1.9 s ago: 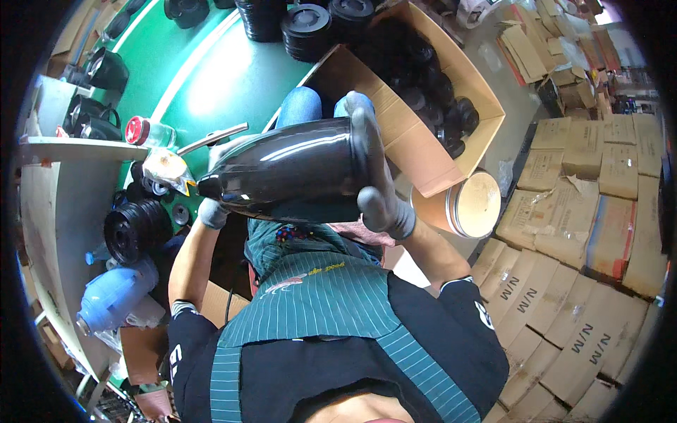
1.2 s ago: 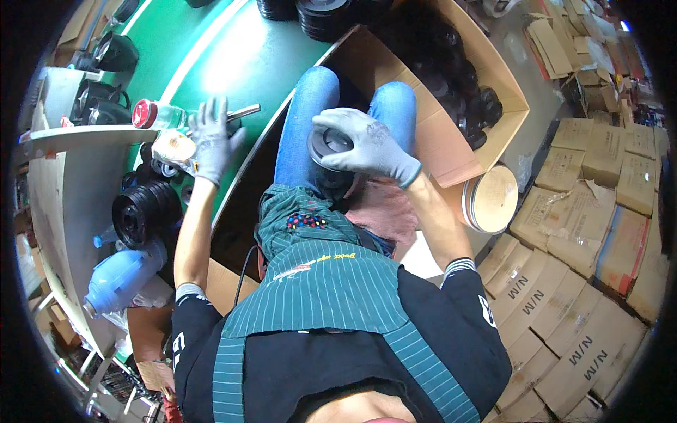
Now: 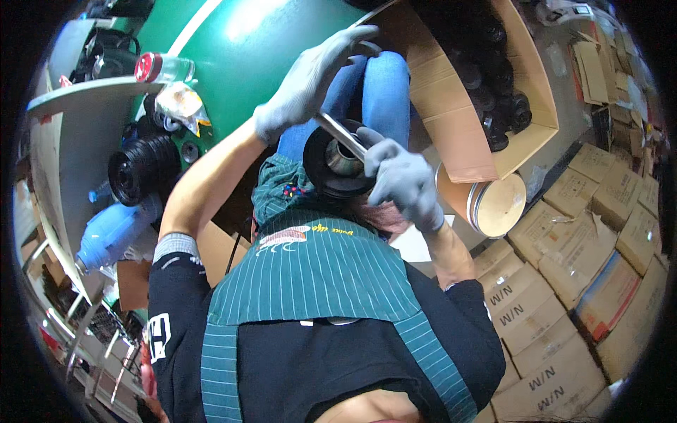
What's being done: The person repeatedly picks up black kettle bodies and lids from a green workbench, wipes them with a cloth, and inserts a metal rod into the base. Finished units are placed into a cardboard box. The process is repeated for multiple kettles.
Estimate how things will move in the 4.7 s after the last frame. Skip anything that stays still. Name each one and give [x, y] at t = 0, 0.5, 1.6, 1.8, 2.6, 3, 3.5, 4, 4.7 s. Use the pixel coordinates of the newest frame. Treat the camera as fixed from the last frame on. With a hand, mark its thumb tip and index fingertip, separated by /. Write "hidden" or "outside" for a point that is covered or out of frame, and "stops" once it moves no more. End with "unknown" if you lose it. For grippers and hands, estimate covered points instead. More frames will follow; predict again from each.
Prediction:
black kettle body: [336, 188] [336, 188] [336, 188] [336, 188] [336, 188] [336, 188] [334, 187] [298, 79] outside
metal T-handle wrench: [343, 137] [342, 149] [339, 115] [345, 102] [356, 142] [362, 142] [241, 56] stops
round black base lid: [338, 161] [338, 161] [338, 161] [338, 161] [338, 161] [338, 161] [334, 169] [357, 37] hidden
left hand: [360, 63]/[381, 35] [446, 74]/[464, 67] [357, 134]/[322, 125] [358, 135]/[312, 125] [328, 117]/[310, 126] [354, 95]/[342, 100] [250, 70]/[235, 60] [265, 122]/[246, 94] outside
right hand: [387, 194]/[376, 202] [324, 178]/[285, 171] [398, 30]/[335, 6] [455, 62]/[414, 29] [428, 118]/[415, 155] [440, 179]/[406, 182] [339, 222]/[354, 153] [382, 68]/[354, 56] [456, 111]/[418, 89]

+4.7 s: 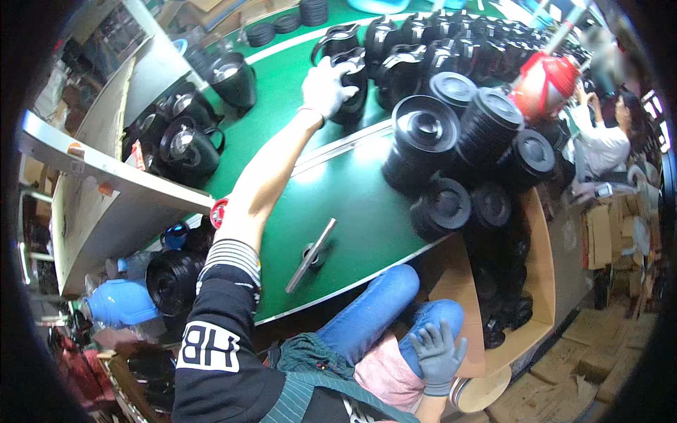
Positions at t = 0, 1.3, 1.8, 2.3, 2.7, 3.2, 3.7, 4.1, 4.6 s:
black kettle body: [233, 80] [357, 307] [344, 303] [320, 285] [323, 285] [338, 320] [329, 348] [359, 326] [348, 341]
round black base lid: [447, 202] [447, 202] [447, 202] [445, 200] [406, 299] [401, 379] [377, 402] [424, 354] [408, 398]
left hand: [352, 91]/[351, 68] [309, 348]/[333, 349] [316, 307]/[322, 279] [298, 292]/[315, 283] [305, 289]/[326, 285] [302, 294]/[322, 286] [324, 353]/[357, 322] [334, 327]/[343, 304] [332, 329]/[349, 305]
right hand: [466, 339]/[443, 320] [361, 365]/[373, 363] [371, 385]/[389, 372] [423, 212]/[455, 169] [391, 328]/[425, 265] [369, 402]/[414, 373] [356, 416]/[383, 406] [451, 383]/[446, 332] [394, 414]/[423, 362]

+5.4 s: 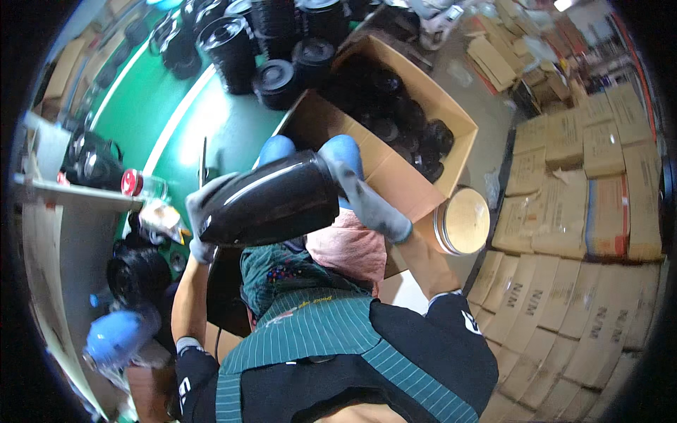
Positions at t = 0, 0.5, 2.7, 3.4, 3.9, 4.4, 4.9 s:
black kettle body: [267, 201] [264, 202] [311, 249] stops
metal T-handle wrench: [204, 167] [204, 167] [312, 181] [302, 197] [312, 217] [294, 199] [286, 185]
round black base lid: [329, 184] [326, 182] [311, 216] stops
left hand: [235, 204]/[233, 181] [243, 223]/[240, 196] [324, 210]/[315, 165] [315, 161]/[334, 149] [309, 145]/[313, 120] [314, 212]/[296, 218] [315, 206]/[274, 210]
right hand: [339, 170]/[323, 150] [333, 215]/[325, 142] [333, 138]/[310, 134] [314, 275]/[331, 270] [340, 124]/[284, 139] [325, 122]/[279, 129] [358, 130]/[323, 118]

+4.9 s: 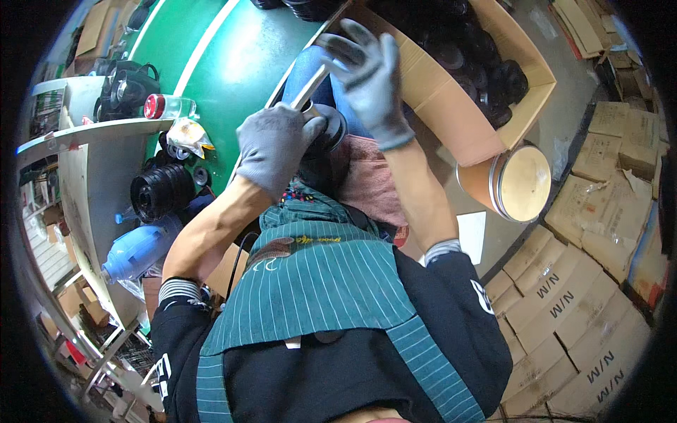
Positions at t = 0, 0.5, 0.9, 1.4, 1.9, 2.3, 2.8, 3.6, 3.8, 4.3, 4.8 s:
black kettle body: [323, 165] [323, 165] [323, 165] [323, 165] [323, 165] [323, 165] [315, 164] [200, 32] [179, 16] outside outside
black kettle body: [131, 95] [131, 95] [131, 95] [131, 95] [131, 95] [131, 95] [131, 95] [131, 95] [131, 95] [127, 85] [139, 49]
metal T-handle wrench: [300, 100] [305, 118] [307, 130] [320, 125] [308, 128] [309, 118] [230, 83] [225, 94] stops
round black base lid: [326, 127] [326, 127] [326, 127] [326, 127] [326, 127] [326, 127] [319, 132] [222, 6] hidden hidden hidden
left hand: [330, 125]/[285, 127] [326, 137]/[288, 143] [295, 118]/[286, 122] [322, 95]/[313, 98] [321, 84]/[322, 104] [337, 74]/[330, 92] [236, 95]/[231, 88] [208, 64]/[185, 57] [181, 19]/[166, 14] [150, 54]/[137, 58] [147, 69]/[139, 60]
right hand: [387, 38]/[345, 24] [339, 63]/[341, 69] [380, 103]/[382, 139] [370, 143]/[364, 177] [321, 225]/[348, 211] [287, 216]/[301, 211] [322, 179]/[326, 118] [364, 47]/[326, 61] [381, 64]/[342, 67] [380, 64]/[342, 71] [283, 75]/[274, 59]

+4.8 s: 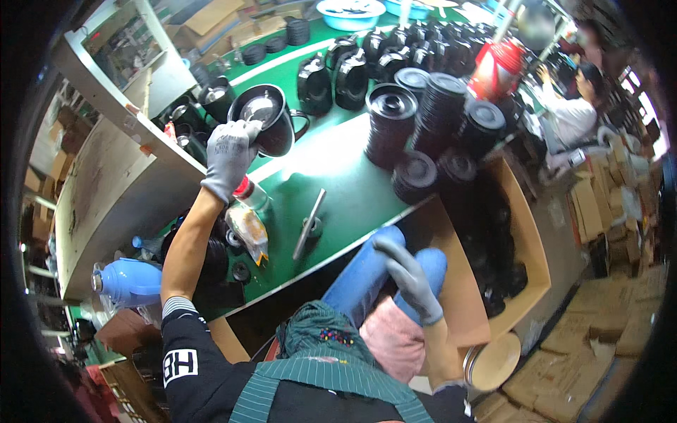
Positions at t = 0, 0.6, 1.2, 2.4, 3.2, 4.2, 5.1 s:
black kettle body: [264, 119] [368, 264] [322, 270] [350, 288] [353, 295] [353, 303] [358, 301]
round black base lid: [417, 170] [417, 170] [417, 170] [410, 280] [412, 310] [408, 319] [440, 302]
left hand: [257, 145]/[257, 130] [286, 244]/[283, 220] [317, 285]/[320, 265] [319, 275]/[320, 254] [330, 280]/[338, 262] [319, 278]/[328, 266] [331, 287]/[341, 265]
right hand: [387, 264]/[380, 240] [386, 301]/[404, 286] [388, 221]/[400, 198] [397, 293]/[410, 252] [400, 331]/[418, 269] [385, 358]/[424, 288] [432, 321]/[431, 294]

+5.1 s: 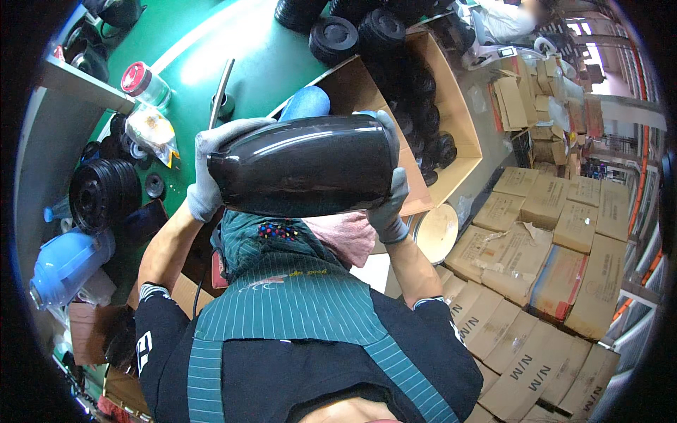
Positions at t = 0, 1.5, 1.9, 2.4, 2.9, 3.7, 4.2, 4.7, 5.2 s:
black kettle body: [296, 167] [332, 176] [319, 160] [315, 170] [304, 173] [329, 184] [344, 187] [339, 185] [322, 197]
metal T-handle wrench: [221, 98] [221, 98] [221, 98] [221, 98] [221, 98] [221, 98] [221, 98] [217, 96] [322, 141]
round black base lid: [385, 161] [386, 177] [390, 160] [403, 193] [396, 191] hidden hidden [344, 166] [324, 169]
left hand: [263, 152]/[269, 124] [299, 151]/[306, 133] [269, 165]/[272, 134] [253, 158]/[259, 134] [243, 163]/[254, 148] [324, 195]/[355, 137] [316, 183]/[328, 136] [223, 113]/[201, 93] [304, 164]/[320, 130]
right hand: [383, 181]/[372, 154] [401, 158]/[377, 136] [395, 150]/[386, 120] [397, 234]/[416, 146] [389, 241]/[409, 145] [366, 179]/[352, 157] [353, 184]/[361, 158] [342, 183]/[338, 143] [398, 135]/[352, 115]

